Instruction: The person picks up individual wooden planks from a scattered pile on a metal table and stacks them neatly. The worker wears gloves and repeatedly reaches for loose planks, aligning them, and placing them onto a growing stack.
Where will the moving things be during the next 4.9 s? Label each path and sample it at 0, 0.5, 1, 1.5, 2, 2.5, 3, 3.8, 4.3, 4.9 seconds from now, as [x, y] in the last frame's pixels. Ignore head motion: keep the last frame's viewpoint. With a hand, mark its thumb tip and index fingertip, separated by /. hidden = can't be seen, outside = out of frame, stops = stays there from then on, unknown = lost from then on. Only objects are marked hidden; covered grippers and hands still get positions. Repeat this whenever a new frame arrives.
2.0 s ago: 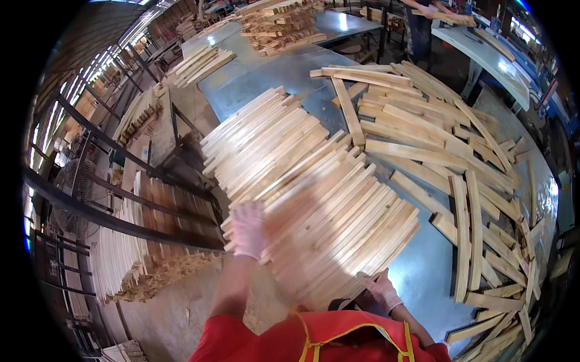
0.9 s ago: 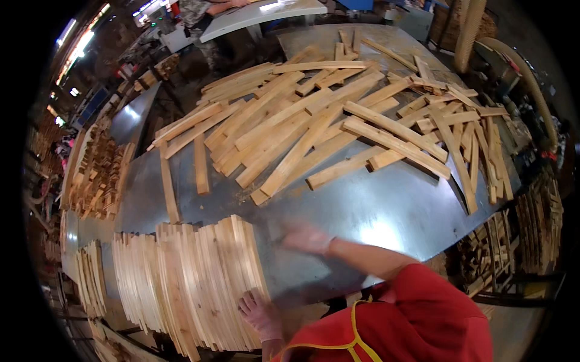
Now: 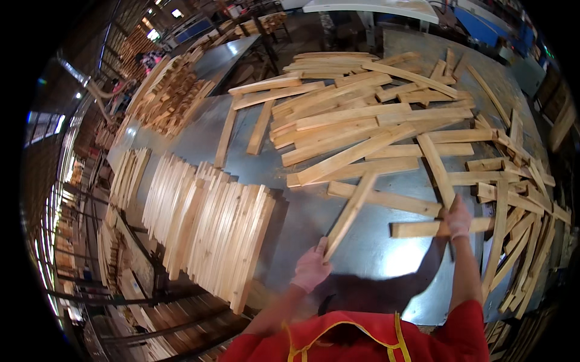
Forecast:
pale wooden plank: [351, 214] [259, 247] [263, 243] hidden hidden hidden hidden hidden hidden hidden
pale wooden plank: [440, 176] [337, 254] [268, 244] [264, 253] [264, 253] hidden hidden hidden hidden hidden
pale wooden plank: [385, 199] [385, 199] [342, 212] [307, 233] [310, 244] [265, 256] hidden hidden hidden hidden
pale wooden plank: [353, 170] [353, 170] [353, 170] [354, 172] [317, 243] [276, 256] [270, 263] [270, 263] hidden hidden
pale wooden plank: [440, 228] [440, 228] [440, 228] [440, 228] [440, 228] [425, 272] [361, 257] [361, 257] [361, 257] [365, 253]
pale wooden plank: [358, 152] [358, 152] [358, 152] [358, 152] [358, 152] [358, 152] [377, 166] [294, 258] [271, 263] hidden
pair of pale wooden planks: hidden hidden [502, 172] [502, 172] [502, 172] [502, 172] [479, 175] [325, 261] [284, 266] [285, 262]
pair of pale wooden planks: [497, 235] [497, 235] [497, 235] [497, 235] [497, 235] [497, 235] [497, 235] [497, 235] [497, 235] [487, 259]
left hand: [327, 263]/[322, 239] [279, 274]/[268, 253] [261, 276]/[248, 261] [330, 262]/[313, 242] [321, 263]/[303, 244] [292, 262]/[278, 245] [338, 220]/[326, 196] [308, 312]/[306, 298] [284, 290]/[270, 273] [350, 291]/[349, 266]
right hand: [444, 212]/[458, 193] [358, 269]/[356, 245] [381, 236]/[392, 214] [367, 180]/[370, 160] [313, 295]/[314, 279] [425, 264]/[440, 251] [477, 188]/[488, 173] [324, 268]/[335, 249] [386, 260]/[398, 243] [472, 293]/[494, 279]

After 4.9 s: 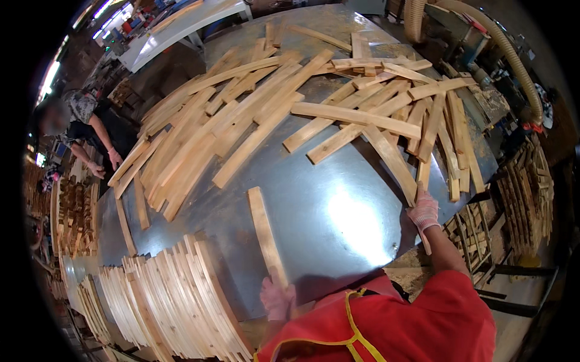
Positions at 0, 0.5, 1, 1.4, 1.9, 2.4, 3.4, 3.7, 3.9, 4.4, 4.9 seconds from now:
pale wooden plank: [270, 249] [239, 279] [224, 298] hidden hidden hidden hidden hidden hidden hidden hidden
pair of pale wooden planks: [397, 172] [259, 267] [236, 292] [234, 297] [234, 297] hidden hidden hidden hidden hidden hidden
pale wooden plank: [355, 118] [355, 118] [355, 118] [355, 118] [285, 223] [229, 297] [224, 305] hidden hidden hidden hidden
pale wooden plank: [358, 129] [358, 129] [332, 151] [330, 157] [341, 199] [260, 281] [237, 299] [237, 299] [237, 299] hidden hidden
pale wooden plank: hidden hidden hidden [359, 194] [359, 194] [359, 194] [327, 255] [313, 251] [281, 261] [249, 279] hidden
pale wooden plank: hidden hidden hidden hidden [361, 120] [361, 120] [363, 138] [341, 163] [317, 218] [243, 292] [247, 296]
pale wooden plank: hidden hidden hidden hidden hidden hidden hidden hidden hidden [381, 154] [343, 190]
left hand: [289, 286]/[270, 267] [263, 307]/[253, 294] [260, 319]/[236, 306] [289, 289]/[262, 276] [296, 267]/[296, 251] [267, 337]/[254, 329] [317, 283]/[302, 265] [303, 296]/[288, 284] [288, 308]/[278, 300] [267, 318]/[246, 311] [322, 274]/[302, 254]
right hand: [408, 209]/[420, 182] [266, 286]/[274, 265] [279, 204]/[282, 189] [308, 215]/[303, 189] [339, 193]/[350, 163] [261, 265]/[259, 250] [336, 169]/[326, 159] [331, 186]/[327, 170] [291, 207]/[301, 196] [256, 280]/[248, 267] [332, 212]/[317, 207]

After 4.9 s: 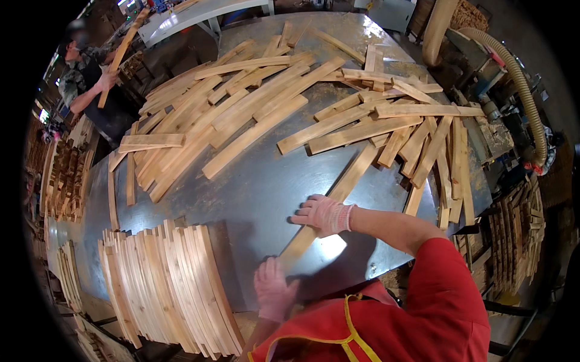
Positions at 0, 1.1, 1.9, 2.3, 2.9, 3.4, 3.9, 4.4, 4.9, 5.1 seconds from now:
pale wooden plank: [330, 203] [222, 295] [221, 287] [221, 287] [221, 287] hidden hidden hidden hidden hidden
pale wooden plank: hidden hidden [359, 157] [302, 228] [246, 277] [226, 285] hidden hidden hidden hidden
pale wooden plank: [364, 134] [364, 134] [364, 134] [362, 116] [251, 279] [234, 286] [234, 289] [234, 289] hidden hidden
pale wooden plank: hidden hidden hidden hidden [385, 187] [390, 183] [353, 246] [274, 260] [246, 282] [244, 280]
pale wooden plank: [429, 110] [429, 110] [429, 110] [429, 110] [429, 110] [429, 110] [373, 133] [292, 244] [234, 316] [234, 307]
left hand: [296, 281]/[278, 258] [193, 330]/[178, 327] [250, 296]/[221, 283] [287, 280]/[268, 263] [271, 315]/[252, 307] [255, 314]/[233, 305] [316, 292]/[301, 273] [296, 315]/[282, 308] [245, 346]/[252, 346] [232, 361]/[242, 356]
right hand: [316, 221]/[302, 214] [224, 274]/[235, 267] [334, 182]/[328, 174] [351, 128]/[349, 106] [241, 257]/[244, 245] [365, 221]/[353, 209] [368, 141]/[356, 129] [295, 193]/[298, 199] [249, 279]/[247, 269] [254, 283]/[252, 265]

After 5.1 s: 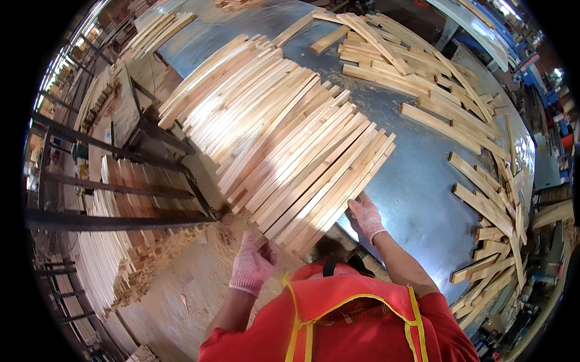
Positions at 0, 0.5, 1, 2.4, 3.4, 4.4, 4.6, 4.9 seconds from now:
pale wooden plank: [480, 208] [480, 208] [480, 208] [409, 199] hidden hidden hidden hidden
pale wooden plank: hidden [506, 232] [506, 232] [417, 211] [388, 201] hidden hidden hidden
pale wooden plank: hidden hidden hidden [488, 262] [478, 254] [377, 202] [387, 200] [388, 206]
left hand: [247, 232]/[262, 237] [302, 213]/[307, 195] [261, 192]/[251, 168] [357, 245]/[348, 229] [414, 260]/[425, 234] [351, 240]/[349, 223] [350, 236]/[354, 215] [359, 247]/[366, 225]
right hand: [349, 202]/[355, 190] [347, 194]/[361, 184] [363, 200]/[374, 183] [410, 185]/[411, 186] [448, 268]/[452, 258] [347, 236]/[359, 221] [375, 227]/[376, 213] [478, 239]/[483, 228]

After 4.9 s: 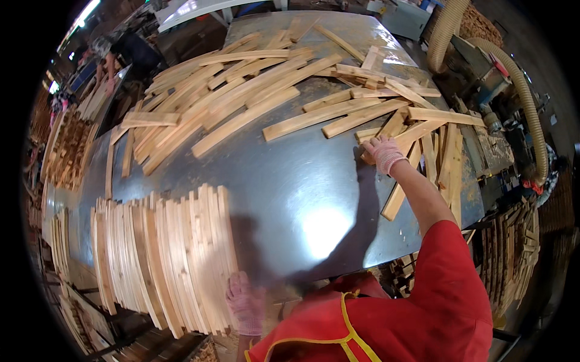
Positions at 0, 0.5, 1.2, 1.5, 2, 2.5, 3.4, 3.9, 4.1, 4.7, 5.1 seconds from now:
pale wooden plank: [403, 140] [365, 182] [259, 261] [240, 269] [235, 256] [232, 260] hidden hidden hidden hidden hidden
pale wooden plank: [446, 117] [402, 140] [301, 219] [246, 268] [246, 252] [244, 262] hidden hidden hidden hidden hidden
pale wooden plank: hidden hidden hidden hidden [373, 145] [378, 134] [252, 253] [257, 251] hidden hidden hidden
bundle of wooden planks: hidden hidden hidden hidden hidden hidden [240, 260] [259, 248] [253, 243] [216, 164] [240, 255]
left hand: [260, 289]/[242, 274] [337, 239]/[325, 210] [275, 314]/[264, 304] [253, 330]/[250, 330] [245, 316]/[231, 298] [203, 306]/[180, 298] [228, 334]/[230, 331] [239, 294]/[235, 290] [244, 250]/[225, 252] [200, 221]/[168, 204] [216, 282]/[210, 266]
right hand: [374, 158]/[366, 144] [385, 152]/[375, 130] [302, 191]/[304, 191] [243, 252]/[247, 236] [248, 266]/[250, 241] [375, 153]/[364, 134] [260, 238]/[271, 231] [257, 233]/[262, 215] [253, 236]/[256, 219] [230, 202]/[224, 159] [262, 268]/[260, 244]

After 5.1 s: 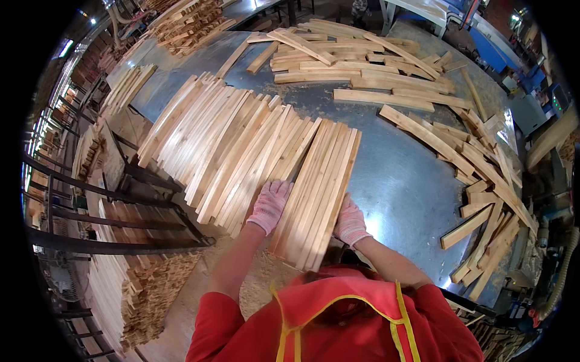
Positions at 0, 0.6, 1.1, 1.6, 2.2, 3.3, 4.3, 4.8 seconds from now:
row of aligned wooden planks: [227, 154] [227, 154] [227, 154] [227, 154] [227, 154] [227, 154] [252, 160] [248, 152]
bundle of wooden planks: [317, 195] [308, 189] [309, 181] [299, 189] [299, 189] hidden hidden hidden
pale wooden plank: [428, 138] [428, 138] [430, 147] [323, 199] [321, 204] hidden hidden hidden
pale wooden plank: hidden hidden hidden hidden [444, 136] [343, 198] [341, 201] [337, 195]
left hand: [280, 200]/[288, 184] [317, 226]/[319, 206] [307, 221]/[311, 197] [262, 202]/[258, 178] [228, 195]/[211, 170] [260, 241]/[268, 241] [240, 207]/[230, 177] [226, 201]/[204, 174]
right hand: [331, 216]/[345, 196] [379, 163]/[379, 145] [426, 148]/[428, 135] [322, 216]/[331, 199] [436, 147]/[440, 122] [371, 207]/[373, 199] [333, 226]/[341, 203] [327, 202]/[353, 192]

